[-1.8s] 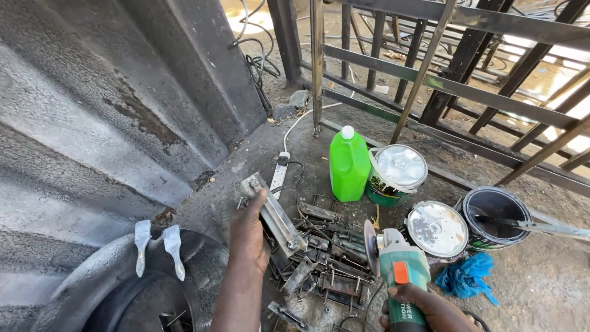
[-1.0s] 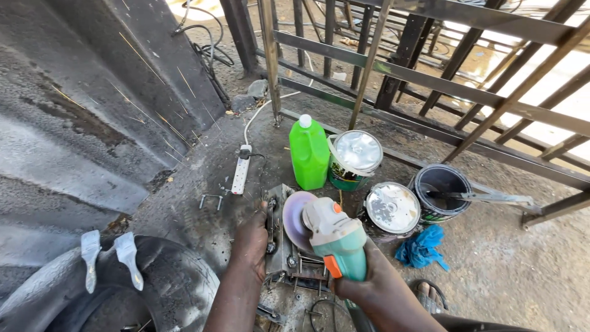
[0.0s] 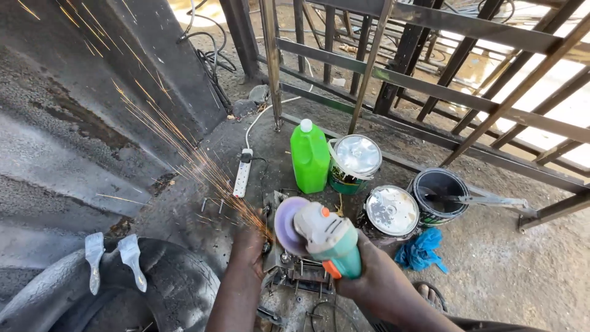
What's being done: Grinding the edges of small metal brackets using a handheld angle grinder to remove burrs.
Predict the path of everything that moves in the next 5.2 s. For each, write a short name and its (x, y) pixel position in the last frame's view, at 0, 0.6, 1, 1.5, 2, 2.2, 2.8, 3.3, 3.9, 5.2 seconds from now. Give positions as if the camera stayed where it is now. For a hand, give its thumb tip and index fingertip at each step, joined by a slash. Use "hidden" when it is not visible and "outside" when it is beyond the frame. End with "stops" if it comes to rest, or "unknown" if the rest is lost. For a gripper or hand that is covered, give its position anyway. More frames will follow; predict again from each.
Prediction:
teal angle grinder: (329, 240) (331, 243) (332, 247) (336, 241) (344, 240) (342, 239) (340, 243) (353, 232) (361, 233) (347, 247)
metal latch bracket: (273, 234) (270, 234) (273, 234) (271, 228) (278, 231) (275, 231) (274, 232) (282, 235) stops
left hand: (260, 204)/(269, 213) (258, 207)/(270, 207) (257, 206)/(265, 210) (257, 199)/(267, 208) (268, 198)/(274, 197) (265, 199)/(274, 197) (264, 199)/(276, 198) (276, 201)/(287, 201) (278, 200)/(293, 209) (277, 204)/(290, 212)
right hand: (336, 285)/(331, 239) (339, 287)/(333, 243) (344, 290)/(333, 240) (349, 286)/(338, 244) (346, 282)/(344, 250) (345, 285)/(343, 254) (341, 286)/(342, 257) (351, 271)/(345, 241) (357, 267)/(357, 248) (348, 288)/(343, 261)

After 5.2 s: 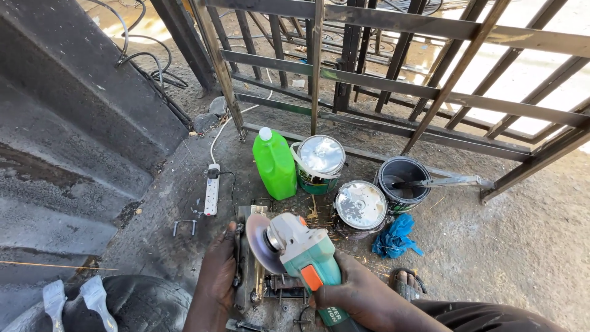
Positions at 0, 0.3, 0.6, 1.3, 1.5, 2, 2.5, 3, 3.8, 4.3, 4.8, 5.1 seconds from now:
teal angle grinder: (308, 256) (304, 263) (307, 237) (296, 257) (304, 244) (317, 226) (321, 219) (302, 261) (320, 250) (308, 266) (304, 266) (310, 257)
metal latch bracket: (247, 256) (243, 255) (257, 257) (233, 252) (228, 244) (250, 249) (261, 260) (232, 242) (219, 224) (210, 222) (229, 224) (206, 226)
left hand: (235, 223)/(252, 228) (227, 223)/(242, 230) (247, 236)/(256, 236) (220, 243)/(231, 240) (197, 225)/(216, 228) (224, 215)/(230, 221) (245, 221)/(264, 226) (205, 219)/(228, 228) (193, 215)/(211, 217) (162, 216)/(191, 202) (184, 217)/(214, 201) (146, 222)/(181, 208)
right hand: (311, 298)/(307, 270) (310, 309)/(304, 273) (311, 283)/(314, 241) (307, 305)/(305, 257) (310, 290)/(309, 251) (318, 270)/(325, 238) (325, 264)/(333, 222) (317, 307)/(320, 269) (330, 294)/(333, 255) (320, 310)/(310, 278) (314, 307)/(303, 279) (318, 301)/(310, 258)

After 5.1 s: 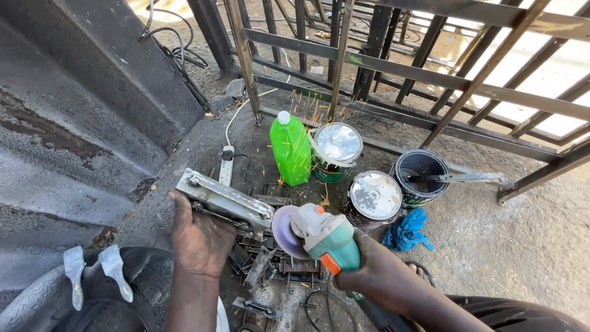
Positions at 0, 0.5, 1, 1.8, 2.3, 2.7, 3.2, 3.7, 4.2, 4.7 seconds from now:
teal angle grinder: (328, 238) (326, 230) (329, 222) (326, 229) (324, 236) (317, 249) (322, 248) (354, 196) (354, 193) (344, 200)
metal latch bracket: (227, 201) (228, 207) (233, 210) (234, 208) (242, 212) (241, 211) (234, 211) (266, 230) (290, 241) (291, 243)
left hand: (171, 192)/(202, 181) (177, 202)/(210, 185) (182, 203)/(217, 191) (216, 192)/(223, 196) (228, 192)/(234, 198) (226, 193)/(232, 201) (212, 194)/(224, 201) (270, 216)/(269, 211) (292, 243)/(281, 221) (307, 222)/(287, 210)
right hand: (335, 281)/(327, 240) (330, 273)/(332, 239) (331, 265)/(335, 223) (336, 271)/(347, 240) (334, 277)/(347, 242) (333, 292)/(343, 241) (346, 288)/(350, 255) (352, 239)/(358, 200) (351, 236)/(361, 209) (345, 240)/(370, 197)

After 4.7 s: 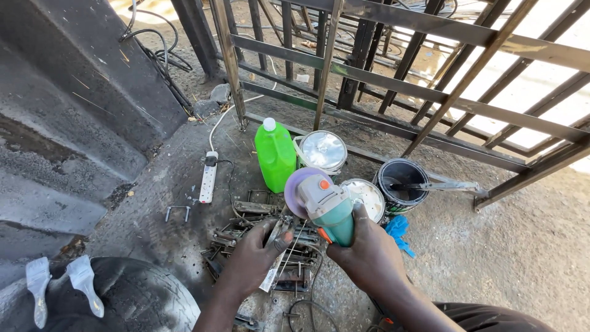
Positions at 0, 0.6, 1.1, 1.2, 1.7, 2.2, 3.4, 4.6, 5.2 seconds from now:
teal angle grinder: (330, 208) (328, 210) (323, 215) (324, 215) (327, 213) (335, 208) (315, 234) (339, 202) (347, 200)
metal latch bracket: (277, 253) (273, 257) (270, 257) (270, 257) (272, 247) (270, 228) (257, 226) (285, 223) (243, 278)
left hand: (294, 231)/(273, 218) (297, 243)/(287, 227) (295, 245)/(272, 225) (295, 245)/(274, 224) (261, 215)/(266, 220) (270, 223)/(253, 211) (195, 210)/(204, 202) (272, 242)/(279, 208) (282, 268)/(279, 266)
right hand: (331, 249)/(355, 206) (335, 251)/(351, 216) (338, 252)/(344, 219) (337, 253)/(348, 223) (335, 256)/(347, 226) (332, 251)/(339, 221) (320, 282)/(315, 250) (329, 241)/(335, 205) (334, 233)/(338, 214)

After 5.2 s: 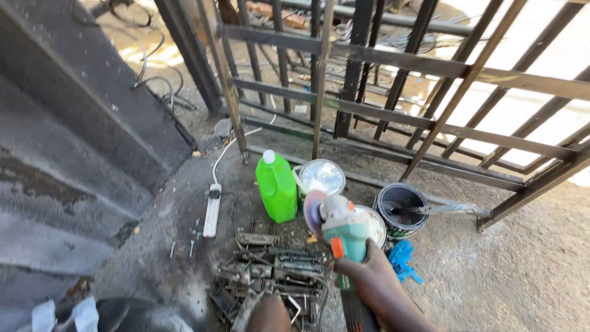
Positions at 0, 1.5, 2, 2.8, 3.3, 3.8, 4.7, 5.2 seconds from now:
teal angle grinder: (345, 231) (322, 250) (318, 254) (324, 245) (324, 248) stops
metal latch bracket: (247, 314) (263, 274) (262, 268) (274, 263) (274, 267) (277, 273) (275, 273) (275, 264)
left hand: (286, 301)/(284, 299) (264, 264)/(277, 254) (258, 264)/(275, 247) (275, 272)/(274, 249) (273, 267)/(267, 248) (267, 268)/(277, 252) (261, 275)/(263, 246) (259, 268)/(256, 243)
right hand: (334, 264)/(338, 244) (327, 290)/(325, 255) (324, 297)/(321, 260) (328, 289)/(327, 249) (328, 290)/(328, 251) (327, 292)/(325, 256) (328, 294)/(331, 260) (330, 292)/(343, 260)

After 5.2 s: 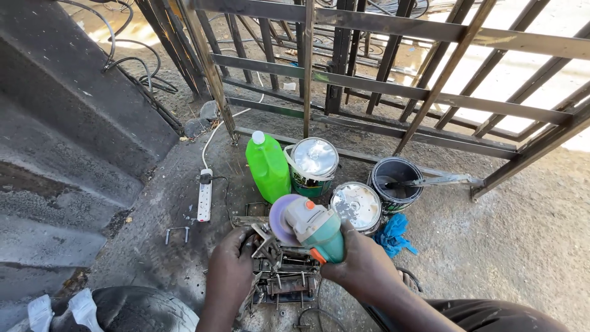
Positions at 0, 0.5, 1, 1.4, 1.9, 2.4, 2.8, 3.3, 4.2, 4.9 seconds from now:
teal angle grinder: (318, 230) (318, 224) (315, 226) (317, 225) (328, 217) (343, 207) (342, 206) (330, 207) (319, 220) (318, 220)
metal latch bracket: (266, 246) (268, 244) (269, 249) (265, 243) (239, 218) (253, 221) (257, 229) (261, 236) (263, 256) (261, 254)
left hand: (250, 251)/(246, 226) (253, 243)/(266, 236) (257, 250)/(265, 241) (254, 252)/(259, 230) (209, 229)/(221, 228) (251, 236)/(244, 223) (218, 221)/(240, 223) (224, 224)/(233, 224) (202, 222)/(214, 223) (200, 225)/(212, 217)
right hand: (323, 271)/(335, 238) (323, 266)/(330, 230) (322, 268)/(331, 226) (323, 269)/(330, 232) (323, 257)/(326, 227) (333, 240)/(338, 220) (332, 242)/(339, 217) (327, 253)/(336, 215) (330, 262)/(334, 223) (328, 263)/(336, 221)

